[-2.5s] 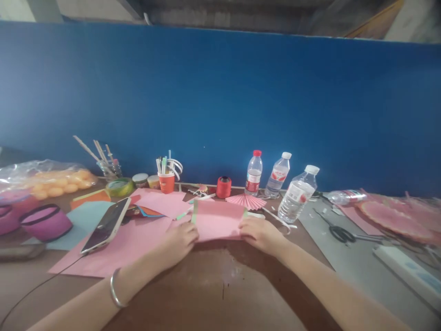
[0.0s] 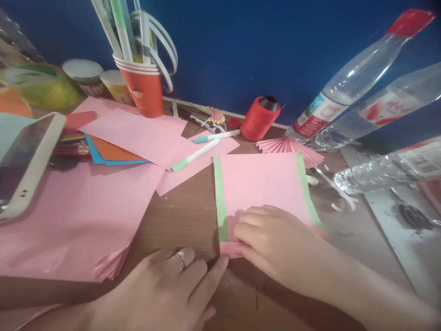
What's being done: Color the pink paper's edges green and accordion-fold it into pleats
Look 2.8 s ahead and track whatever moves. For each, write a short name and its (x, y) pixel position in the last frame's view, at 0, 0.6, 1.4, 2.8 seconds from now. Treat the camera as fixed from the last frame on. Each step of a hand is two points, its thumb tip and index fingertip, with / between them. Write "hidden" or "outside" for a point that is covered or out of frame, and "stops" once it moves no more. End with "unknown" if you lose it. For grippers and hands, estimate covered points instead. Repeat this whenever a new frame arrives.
left hand: (211, 300)/(227, 261) (212, 299)/(229, 255) (209, 283)/(219, 252) (209, 286)/(218, 251)
right hand: (233, 246)/(246, 249) (232, 238)/(245, 243) (237, 237)/(245, 241) (236, 235)/(244, 239)

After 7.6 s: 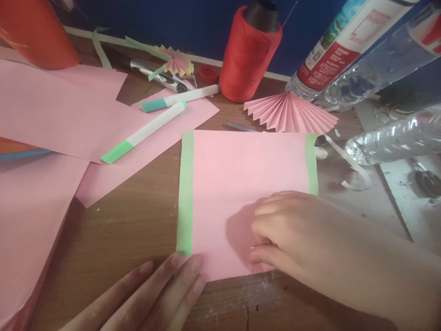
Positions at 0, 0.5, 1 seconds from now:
right hand: (258, 244)/(275, 259) (255, 241)/(274, 259) (240, 287)/(225, 289)

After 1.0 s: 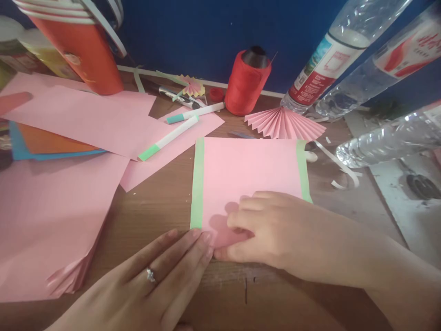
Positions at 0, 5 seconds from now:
pink paper with green edges: (251, 189) (214, 194)
right hand: (239, 254)/(228, 258) (288, 229)/(286, 238)

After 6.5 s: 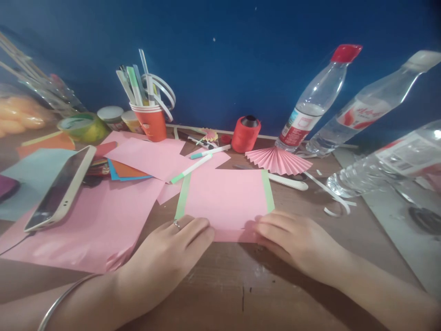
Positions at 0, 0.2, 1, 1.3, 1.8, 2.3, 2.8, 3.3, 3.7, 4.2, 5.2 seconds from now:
pink paper with green edges: (225, 203) (225, 204) (223, 203) (224, 203) (223, 208) (228, 212) (229, 210) (231, 222) (235, 224) (233, 238) (245, 232)
left hand: (192, 241)/(212, 237) (194, 239)/(213, 234) (211, 295)/(195, 238) (199, 289)/(193, 236) (184, 242)/(182, 243) (193, 248)/(193, 250) (203, 230)/(208, 228) (208, 260)/(202, 265) (201, 257)/(202, 266) (205, 283)/(212, 274) (202, 236)/(202, 215)
right hand: (268, 236)/(256, 233) (266, 236)/(253, 229) (263, 293)/(235, 238) (295, 287)/(271, 231) (264, 252)/(262, 234) (271, 239)/(271, 246) (272, 234)/(261, 232) (271, 246)/(274, 254) (268, 279)/(273, 273) (259, 312)/(262, 285) (284, 246)/(292, 249)

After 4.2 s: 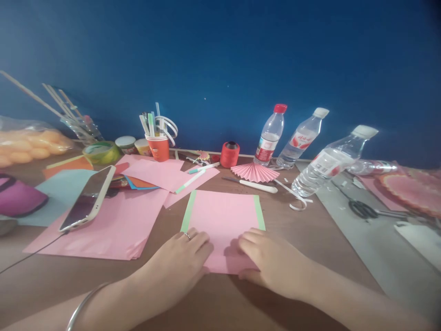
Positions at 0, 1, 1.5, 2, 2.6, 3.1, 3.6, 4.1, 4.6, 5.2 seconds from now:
pink paper with green edges: (224, 228) (232, 221) (234, 218) (235, 220) (235, 222) (237, 222) (234, 219) (229, 193) (228, 228) (226, 222)
left hand: (204, 264)/(209, 257) (201, 226)/(200, 212) (230, 292)/(235, 247) (231, 293)/(236, 248) (232, 296)/(236, 255) (229, 290)/(235, 260) (209, 243)/(221, 219) (200, 200)/(186, 169) (210, 207)/(211, 203) (203, 203)/(207, 201)
right hand: (244, 276)/(245, 259) (259, 229)/(264, 230) (253, 223)/(254, 221) (259, 228)/(265, 228) (257, 225)/(264, 226) (257, 227)/(265, 224) (258, 214)/(257, 208) (270, 198)/(267, 175) (265, 204)/(259, 186) (260, 210)/(254, 194)

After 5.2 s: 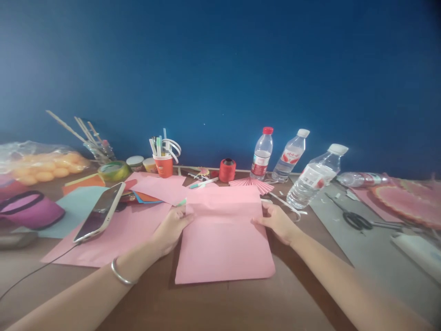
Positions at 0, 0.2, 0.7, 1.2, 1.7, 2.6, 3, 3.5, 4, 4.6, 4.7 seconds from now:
pink paper with green edges: (223, 233) (225, 234) (227, 240) (228, 240) (226, 263) (225, 265) (217, 200) (208, 209) (211, 213) (214, 226) (214, 226)
left hand: (203, 214)/(206, 213) (203, 215)/(207, 214) (205, 219)/(209, 216) (200, 219)/(203, 211) (193, 233)/(201, 243) (193, 245)/(197, 240) (206, 180)/(216, 172) (194, 184)/(211, 186) (205, 188)/(215, 182) (205, 188)/(211, 177) (203, 189)/(209, 178)
right hand: (255, 221)/(250, 206) (254, 218)/(251, 210) (255, 221)/(250, 212) (257, 219)/(254, 215) (258, 235)/(245, 236) (259, 244)/(247, 243) (219, 194)/(217, 181) (223, 194)/(215, 183) (226, 191)/(222, 187) (225, 192)/(225, 172) (225, 190)/(225, 172)

